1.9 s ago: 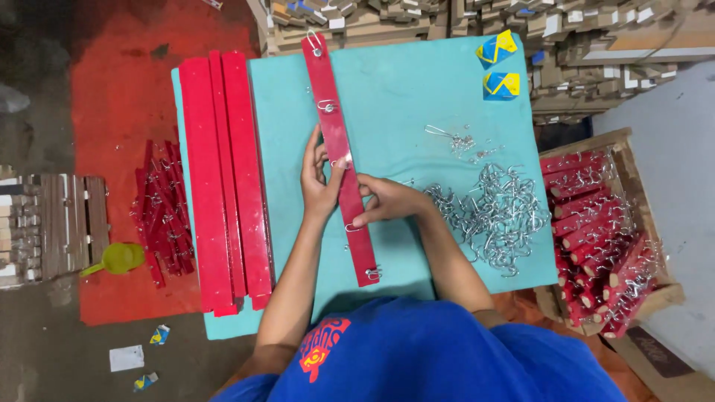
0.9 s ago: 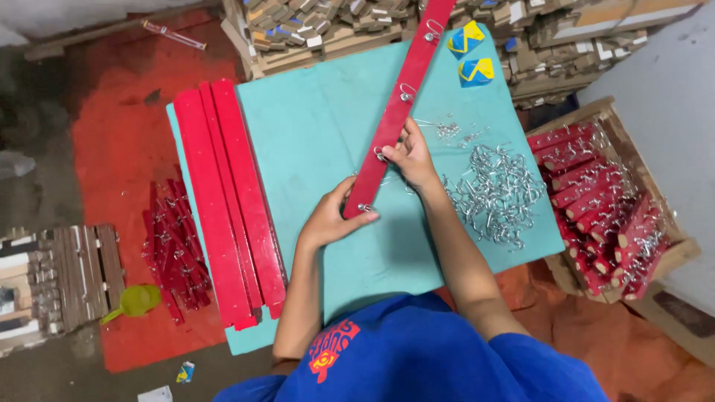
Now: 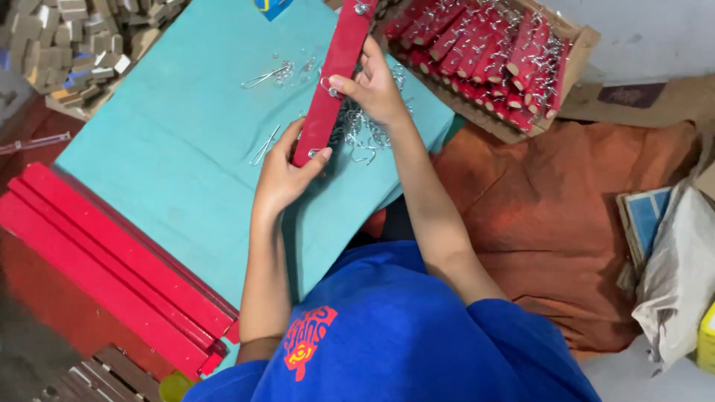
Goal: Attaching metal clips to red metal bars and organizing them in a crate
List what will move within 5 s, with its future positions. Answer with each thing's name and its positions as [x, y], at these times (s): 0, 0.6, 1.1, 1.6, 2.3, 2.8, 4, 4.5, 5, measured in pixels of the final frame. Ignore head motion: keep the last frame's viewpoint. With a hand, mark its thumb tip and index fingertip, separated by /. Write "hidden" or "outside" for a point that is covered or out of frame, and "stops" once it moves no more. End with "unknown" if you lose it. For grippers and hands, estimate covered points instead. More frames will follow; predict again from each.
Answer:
red bar with metal hooks: [359, 13] outside [516, 13] [534, 1] outside [540, 2] hidden hidden hidden
plain red bar: [140, 248] [140, 248] [140, 248] [140, 248] [140, 248] [140, 248] [140, 248] [140, 248] [157, 236]
left hand: [328, 150]/[317, 119] [509, 59]/[484, 47] [506, 43]/[487, 45] [533, 31]/[506, 34] [535, 41]/[506, 32] [530, 44]/[507, 41] [247, 151]/[226, 131] [192, 275]/[151, 251] [207, 269]/[170, 243]
right hand: [332, 78]/[341, 36] [510, 5]/[505, 24] [537, 21]/[542, 10] [535, 24]/[537, 12] [546, 21]/[539, 16] [538, 22]/[534, 19] [294, 130]/[275, 121] [246, 225]/[232, 221] [236, 211]/[221, 214]

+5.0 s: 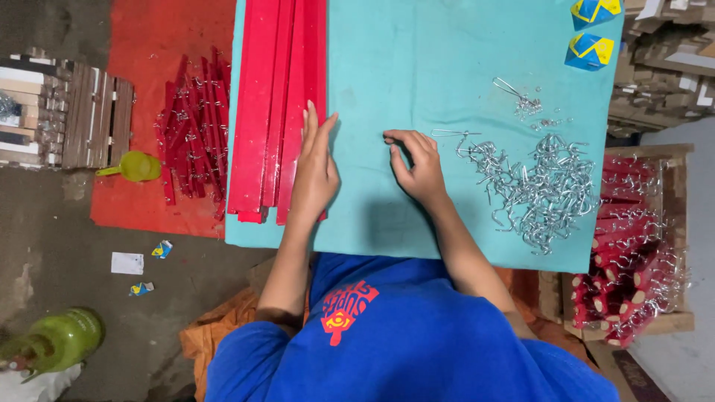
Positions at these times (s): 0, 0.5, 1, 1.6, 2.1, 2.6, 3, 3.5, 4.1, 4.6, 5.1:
plain red bar: [314, 89] [384, 97] [380, 96] [401, 95] [412, 99] [416, 94] [424, 98] [435, 85] [434, 86] stops
left hand: [326, 156]/[336, 114] [382, 164]/[367, 121] [377, 146]/[356, 99] [381, 115]/[373, 79] [401, 116]/[394, 77] [400, 115]/[391, 70] [403, 117]/[399, 79] [420, 123]/[418, 95] [423, 124]/[417, 88] [418, 120]/[414, 87] [404, 106]/[413, 86]
right hand: [391, 147]/[383, 136] [405, 136]/[400, 118] [403, 133]/[407, 107] [374, 147]/[410, 100] [408, 144]/[420, 102] [411, 135]/[423, 99] [429, 130]/[427, 110] [441, 127]/[438, 101] [438, 128]/[438, 100] [441, 126]/[436, 98] [432, 107]/[456, 71]

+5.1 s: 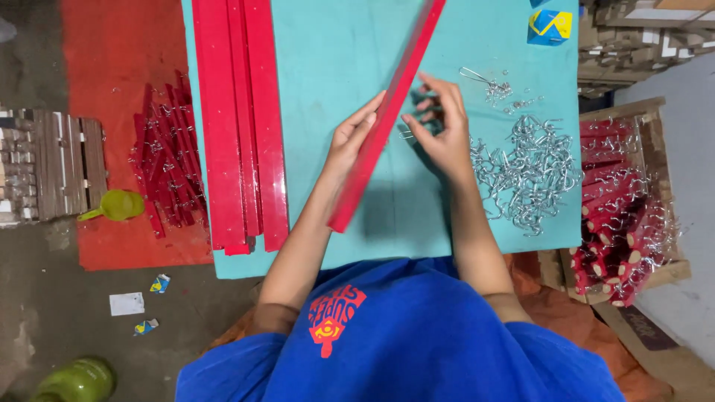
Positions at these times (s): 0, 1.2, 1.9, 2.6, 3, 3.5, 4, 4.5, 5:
plain red bar: [399, 89] [379, 105] [381, 100] [381, 98] [376, 75] [362, 93] [361, 98] [373, 106] [384, 108]
left hand: [377, 116]/[382, 94] [372, 111]/[369, 97] [356, 86]/[353, 76] [331, 58]/[334, 83] [386, 85]/[349, 49] [360, 87]/[346, 50] [359, 87]/[354, 43] [375, 94]/[357, 45] [391, 100]/[381, 59]
right hand: [404, 114]/[423, 76] [446, 139]/[440, 130] [454, 147]/[447, 136] [444, 157]/[432, 129] [401, 169]/[405, 144] [387, 167]/[377, 157] [388, 174]/[376, 165] [485, 111]/[478, 103] [502, 103]/[499, 100]

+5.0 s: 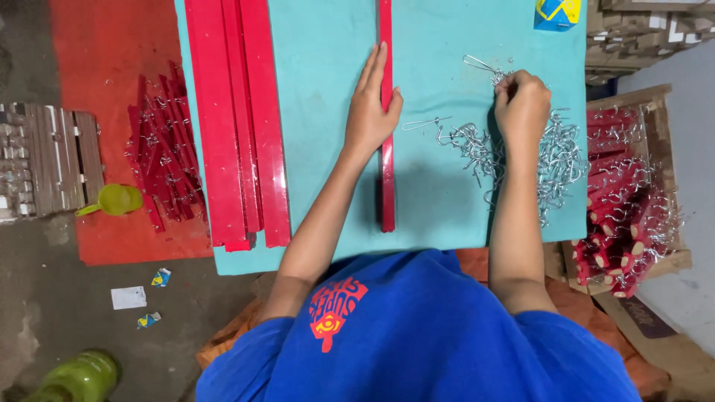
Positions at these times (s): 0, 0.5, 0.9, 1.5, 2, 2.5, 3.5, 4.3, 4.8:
small metal screw eye: [499, 80] [420, 21] outside outside outside stops
left hand: [394, 90]/[384, 46] [398, 108]/[391, 63] [395, 111]/[390, 63] [390, 111]/[388, 60] stops
right hand: [508, 92]/[505, 89] [429, 25]/[431, 24] outside [386, 5]/[392, 6] outside/[393, 5] outside [378, 3]/[390, 0] outside outside/[392, 3]

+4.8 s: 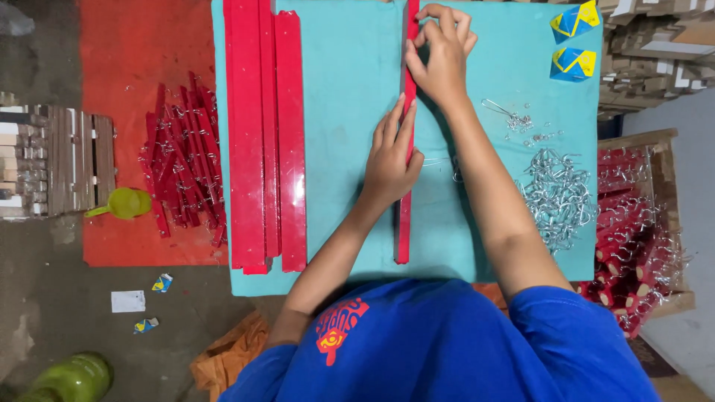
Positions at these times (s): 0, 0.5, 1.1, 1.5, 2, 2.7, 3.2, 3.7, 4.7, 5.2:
plain red bar: [408, 128] [407, 129] [410, 131] [409, 131] [408, 133] [408, 135] [404, 110] [407, 85] stops
small metal screw eye: hidden hidden hidden hidden hidden hidden hidden [487, 123] [410, 144] [409, 145]
left hand: [411, 151]/[414, 103] [411, 152]/[415, 104] [412, 152]/[416, 104] [412, 153]/[415, 104] [412, 152]/[412, 106] [419, 217]/[422, 167] [408, 197]/[416, 152] [415, 167]/[414, 123] [419, 193]/[404, 138] [418, 194]/[404, 138]
right hand: [408, 45]/[422, 50] [406, 45]/[418, 46] [413, 50]/[414, 42] [406, 47]/[422, 44] [414, 48]/[420, 39] [502, 141]/[509, 137] [504, 140]/[508, 140] [490, 135]/[490, 127] [413, 146]/[414, 141] [409, 147]/[415, 148]

